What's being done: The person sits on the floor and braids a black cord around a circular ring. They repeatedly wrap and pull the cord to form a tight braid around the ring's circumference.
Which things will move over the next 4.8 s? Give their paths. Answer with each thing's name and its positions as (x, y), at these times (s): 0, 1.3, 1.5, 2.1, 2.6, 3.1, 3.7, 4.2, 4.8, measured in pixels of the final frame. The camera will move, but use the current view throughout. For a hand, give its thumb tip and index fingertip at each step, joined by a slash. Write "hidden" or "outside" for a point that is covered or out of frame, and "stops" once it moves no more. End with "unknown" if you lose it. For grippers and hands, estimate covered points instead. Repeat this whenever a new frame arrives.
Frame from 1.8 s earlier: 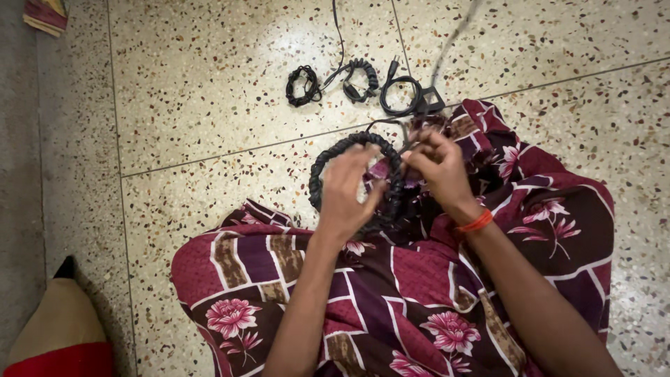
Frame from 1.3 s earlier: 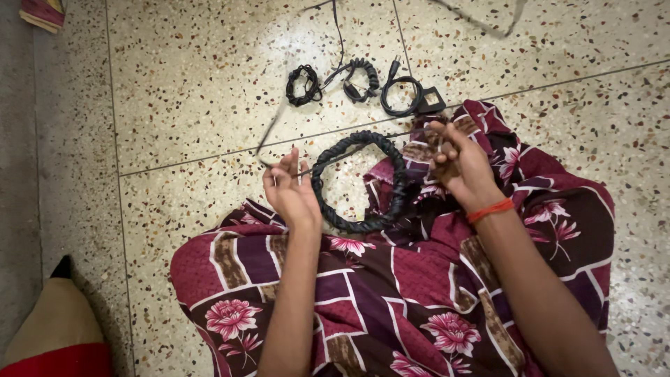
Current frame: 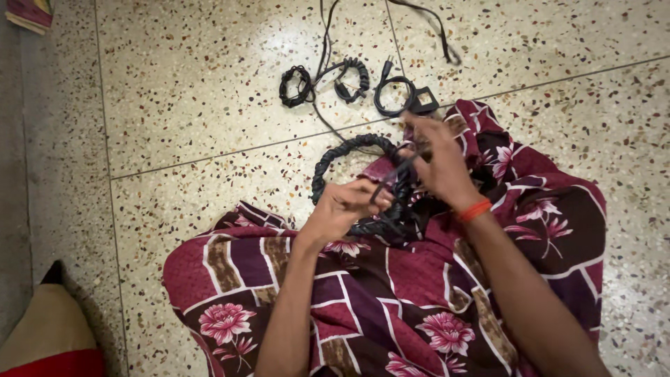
large braided black cord ring with loose tail: (362, 185) (371, 204) (379, 206) (372, 207) (367, 207) (355, 182) (357, 180) (352, 190) (344, 196)
left hand: (378, 213)/(386, 204) (322, 159)/(309, 169) (343, 173)/(317, 151) (427, 218)/(424, 210) (354, 179)/(361, 176) (381, 183)/(376, 166) (387, 195)/(389, 187) (316, 173)/(326, 164) (407, 203)/(405, 181)
right hand: (406, 146)/(405, 122) (454, 140)/(484, 167) (489, 115)/(485, 154) (403, 153)/(371, 169) (408, 214)/(398, 201) (436, 149)/(431, 145) (429, 157)/(421, 140) (411, 205)/(403, 193) (409, 163)/(405, 150)

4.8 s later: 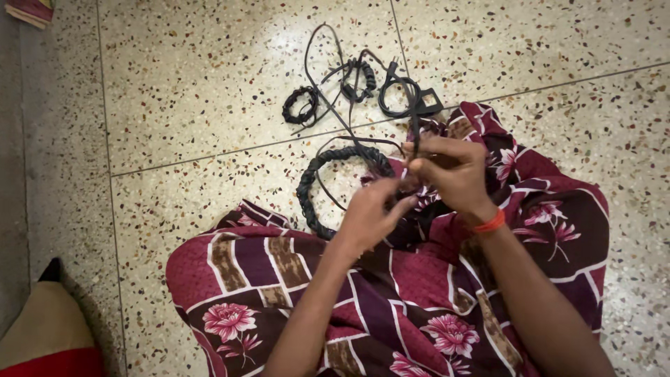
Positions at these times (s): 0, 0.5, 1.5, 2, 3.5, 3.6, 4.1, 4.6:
large braided black cord ring with loose tail: (349, 194) (343, 193) (335, 189) (333, 189) (342, 194) stops
small black cable coil: (300, 106) (300, 106) (300, 106) (300, 106) (300, 106) (300, 106) (328, 124) (302, 157)
left hand: (412, 201)/(410, 180) (384, 187)/(387, 178) (387, 194)/(371, 158) (394, 194)/(384, 167) (291, 144)/(288, 133) (312, 137)/(310, 118) (324, 148)/(319, 134) (318, 164)/(310, 165)
right hand: (415, 162)/(411, 148) (387, 197)/(377, 160) (633, 104)/(612, 89) (505, 130)/(495, 123) (492, 113)/(469, 126) (491, 113)/(469, 124) (478, 125)/(499, 110) (519, 114)/(551, 103)

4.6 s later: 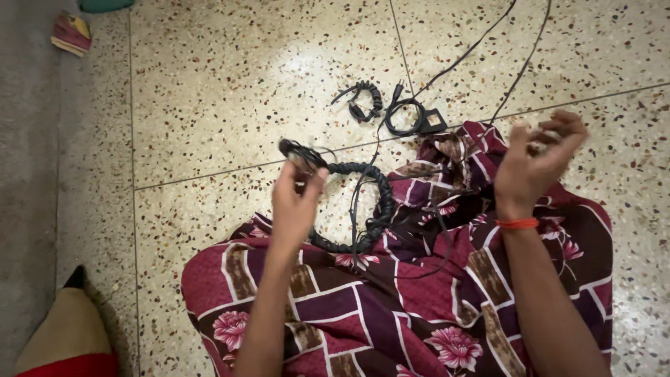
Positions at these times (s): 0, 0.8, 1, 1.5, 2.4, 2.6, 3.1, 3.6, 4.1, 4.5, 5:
small black cable coil: (304, 156) (377, 188) (382, 187) (381, 178) (376, 198) (373, 195) (369, 197) (374, 197) (403, 210) (397, 219) (379, 217)
left hand: (324, 173)/(317, 174) (393, 210)/(379, 199) (399, 213)/(382, 184) (386, 208)/(373, 175) (371, 191)/(375, 169) (369, 187)/(366, 169) (354, 179)/(353, 175) (367, 183)/(368, 175) (428, 211)/(399, 190) (397, 203)/(392, 209) (372, 207)/(365, 201)
right hand: (517, 126)/(548, 116) (400, 176)/(391, 178) (408, 170)/(395, 173) (403, 181)/(399, 173) (400, 189)/(392, 159) (393, 184)/(386, 168) (378, 199)/(378, 185) (386, 190)/(382, 183) (422, 159)/(418, 151) (432, 155)/(422, 154) (387, 207)/(383, 221)

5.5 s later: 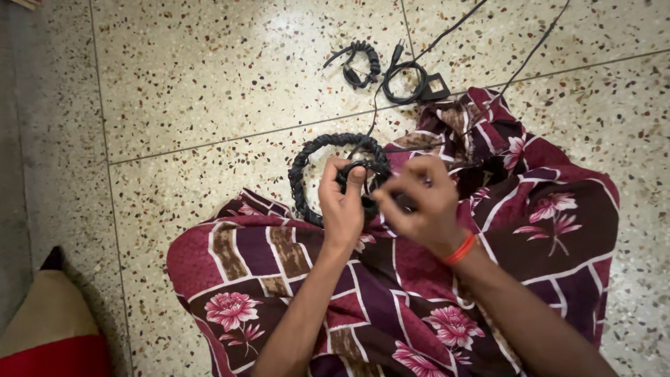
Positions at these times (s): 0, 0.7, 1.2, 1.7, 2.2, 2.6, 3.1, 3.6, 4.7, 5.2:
small black cable coil: (365, 184) (368, 180) (372, 182) (384, 186) (382, 189) (385, 189) (371, 192) (379, 184) (367, 187) (374, 184)
left hand: (361, 166)/(358, 170) (370, 166)/(360, 167) (366, 167)/(352, 166) (384, 177)/(383, 169) (385, 178)/(383, 171) (387, 193)/(388, 171) (379, 184)/(370, 168) (375, 180)/(380, 160) (371, 178)/(365, 167) (364, 177)/(363, 171)
right hand: (380, 193)/(391, 186) (385, 175)/(382, 187) (377, 186)/(400, 167) (383, 178)/(396, 161) (391, 176)/(390, 165) (392, 184)/(410, 170) (389, 188)/(384, 156) (388, 180)/(387, 169) (388, 181)/(381, 167) (380, 189)/(381, 165)

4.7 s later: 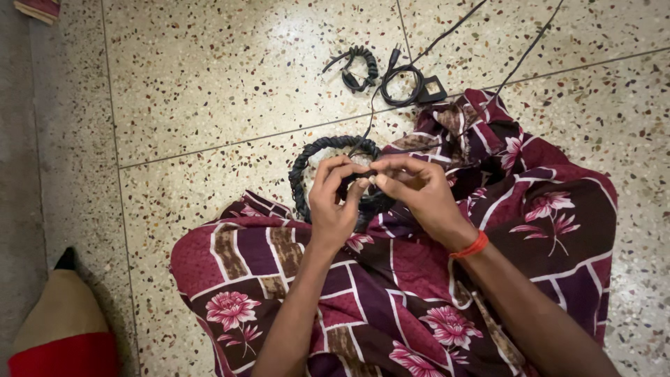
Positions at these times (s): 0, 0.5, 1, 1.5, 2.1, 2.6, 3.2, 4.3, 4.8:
small black cable coil: (362, 188) (369, 185) (376, 183) (378, 190) (392, 189) (392, 189) (387, 188) (374, 191) (368, 188)
left hand: (366, 180)/(360, 169) (360, 179)/(359, 172) (357, 183)/(355, 174) (356, 185)/(352, 180) (360, 190)/(364, 190) (373, 197)/(364, 190) (365, 190)/(355, 183) (358, 180)/(353, 178) (356, 177)/(351, 167)
right hand: (383, 183)/(376, 169) (375, 190)/(376, 167) (371, 186)/(375, 176) (365, 201)/(360, 173) (371, 201)/(370, 175) (372, 199)/(372, 172) (378, 197)/(373, 174) (365, 189)/(365, 170) (363, 179)/(366, 163)

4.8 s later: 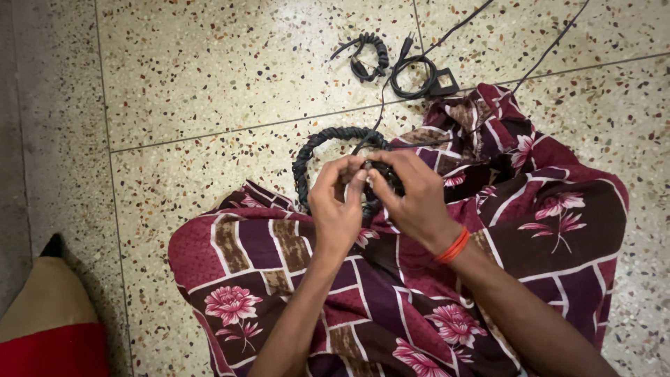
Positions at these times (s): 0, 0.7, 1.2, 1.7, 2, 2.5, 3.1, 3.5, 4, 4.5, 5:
small black cable coil: (377, 182) (370, 184) (367, 184) (371, 182) (375, 180) (368, 176) (393, 161) (378, 164) (319, 69) (310, 47) (314, 38)
left hand: (364, 170)/(360, 159) (358, 169)/(356, 163) (356, 173)/(350, 170) (348, 165)/(352, 167) (349, 166)/(355, 168) (347, 164)/(347, 165) (365, 166)/(362, 152) (371, 165)/(367, 148) (303, 62)/(293, 62) (297, 48)/(280, 52) (372, 154)/(356, 132)
right hand: (372, 173)/(376, 156) (373, 178)/(375, 158) (365, 186)/(361, 165) (359, 181)/(361, 144) (359, 181)/(361, 145) (356, 177)/(356, 150) (376, 156)/(379, 139) (393, 144)/(382, 131) (403, 155)/(411, 136) (395, 161)/(400, 135) (400, 172)/(402, 155)

